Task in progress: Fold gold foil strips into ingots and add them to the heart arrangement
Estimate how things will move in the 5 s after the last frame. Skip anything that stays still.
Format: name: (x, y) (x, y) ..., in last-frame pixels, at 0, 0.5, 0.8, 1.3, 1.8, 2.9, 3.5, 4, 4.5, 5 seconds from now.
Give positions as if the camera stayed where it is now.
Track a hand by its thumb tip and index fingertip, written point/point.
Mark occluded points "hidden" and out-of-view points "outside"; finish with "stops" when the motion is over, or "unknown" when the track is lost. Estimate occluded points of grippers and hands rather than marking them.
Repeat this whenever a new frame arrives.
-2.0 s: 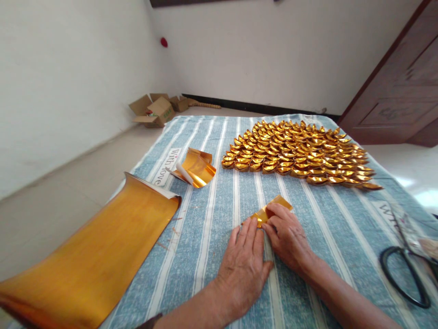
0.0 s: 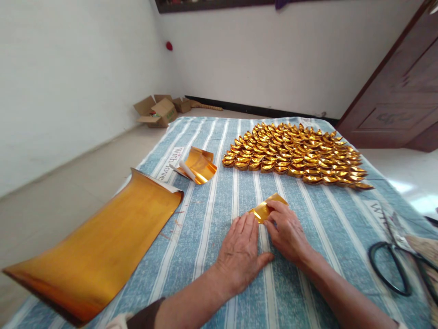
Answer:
small folded gold foil strip: (264, 210) (265, 210) (265, 210) (264, 210) (262, 210) (264, 212) (263, 217) (256, 229) (250, 231) (247, 230)
left hand: (272, 256)/(261, 220) (273, 254)/(262, 220) (266, 250)/(261, 220) (253, 242)/(249, 220) (245, 236)/(239, 220) (253, 217)/(254, 216) (249, 211)/(252, 213) (254, 213)/(255, 219) (257, 208)/(266, 208) (240, 246)/(245, 241)
right hand: (269, 219)/(267, 227) (265, 219)/(267, 224) (266, 218)/(267, 224) (265, 219)/(267, 223) (264, 218)/(267, 223) (276, 205)/(275, 204) (280, 213)/(277, 218) (270, 226)/(264, 230) (264, 224)/(256, 221) (252, 240)/(254, 227)

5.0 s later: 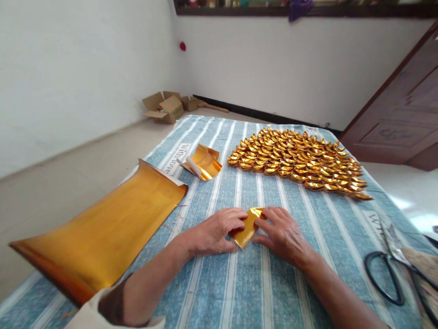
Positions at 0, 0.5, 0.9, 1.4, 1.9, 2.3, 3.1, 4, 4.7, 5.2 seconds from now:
small folded gold foil strip: (248, 228) (247, 227) (249, 222) (249, 222) (251, 219) stops
left hand: (240, 242)/(245, 238) (240, 242)/(241, 240) (238, 234)/(241, 236) (239, 242)/(240, 238) (238, 227)/(239, 235) (238, 222)/(236, 229) stops
right hand: (251, 239)/(254, 226) (251, 241)/(253, 226) (252, 235)/(256, 228) (251, 234)/(255, 227) (252, 229)/(256, 228) (253, 228)/(252, 223) (259, 230)/(247, 222) (259, 231)/(246, 223) (258, 237)/(244, 226) (257, 238)/(245, 226)

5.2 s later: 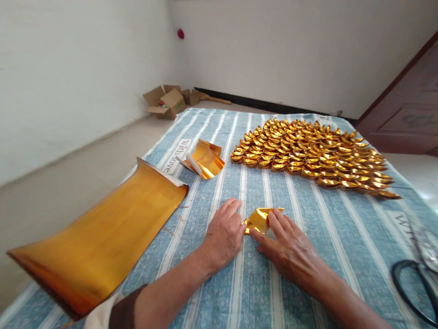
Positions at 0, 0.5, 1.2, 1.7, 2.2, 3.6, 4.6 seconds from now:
left hand: (242, 223)/(241, 229) (243, 224)/(241, 231) (243, 223)/(245, 228) (242, 228)/(244, 227) (229, 230)/(245, 226) (243, 233)/(241, 226) (229, 235)/(240, 227)
right hand: (264, 241)/(252, 228) (264, 242)/(252, 228) (263, 242)/(251, 226) (262, 241)/(252, 227) (262, 241)/(253, 229) (264, 247)/(255, 235) (269, 249)/(266, 243)

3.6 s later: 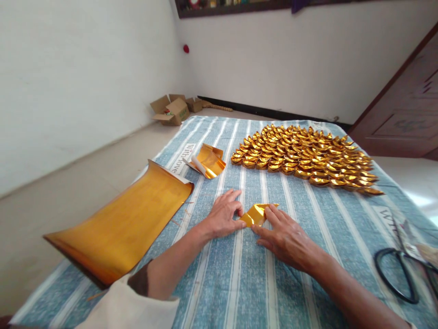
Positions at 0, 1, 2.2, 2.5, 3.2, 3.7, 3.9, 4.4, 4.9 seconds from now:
small folded gold foil strip: (255, 216) (253, 215) (258, 215) (260, 221) (260, 225) stops
left hand: (242, 226)/(240, 219) (229, 227)/(239, 220) (246, 220)/(248, 218) (249, 217)/(247, 224) (255, 229)/(253, 233) (253, 225)/(250, 231) (253, 224)/(250, 231) stops
right hand: (260, 237)/(252, 227) (264, 238)/(262, 234) (269, 211)/(269, 214) (273, 224)/(272, 228) (270, 227)/(266, 233) (268, 226)/(265, 225) (267, 226)/(264, 222) (266, 225)/(264, 219) (269, 225)/(264, 222)

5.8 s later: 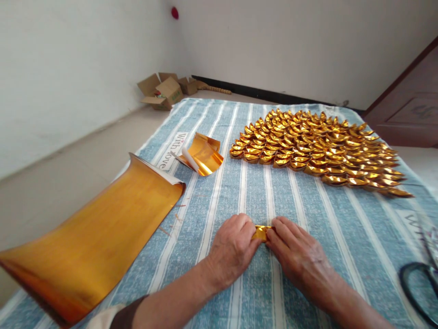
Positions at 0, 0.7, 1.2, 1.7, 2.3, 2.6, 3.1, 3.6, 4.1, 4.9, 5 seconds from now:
left hand: (261, 235)/(254, 242) (260, 235)/(254, 242) (261, 236)/(255, 242) (261, 236)/(255, 240) (257, 237)/(254, 243) (257, 237)/(254, 243) (256, 237)/(262, 238) (245, 238)/(257, 239) (260, 238)/(265, 240) (261, 241)/(269, 238) (261, 242)/(269, 239)
right hand: (271, 242)/(265, 236) (271, 242)/(264, 233) (271, 242)/(265, 239) (266, 241)/(267, 243) (266, 239)/(267, 244) (266, 237)/(268, 244) (265, 236)/(268, 243) (265, 236)/(269, 244) (265, 235)/(268, 242) (270, 241)/(267, 240) (273, 246)/(265, 236)

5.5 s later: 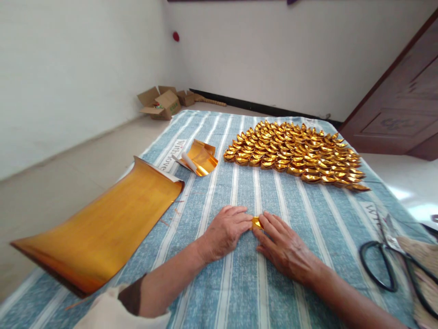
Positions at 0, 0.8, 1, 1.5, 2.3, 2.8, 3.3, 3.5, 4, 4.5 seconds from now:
small folded gold foil strip: (256, 222) (256, 224) (256, 223) (253, 223) (246, 216) (245, 209) (246, 213) (243, 217) (244, 217) (244, 213)
left hand: (248, 229)/(255, 228) (247, 230)/(253, 229) (244, 230)/(253, 230) (243, 222)/(245, 222) (248, 220)/(245, 217) (247, 211)/(244, 208) (244, 207)/(242, 214) (241, 218)/(243, 221) stops
right hand: (260, 245)/(252, 228) (265, 243)/(256, 232) (265, 243)/(256, 232) (263, 240)/(257, 232) (259, 215)/(261, 200) (254, 205)/(252, 210) (253, 220)/(248, 221) (249, 227)/(248, 230) (250, 228)/(246, 230) (248, 226)/(244, 227)

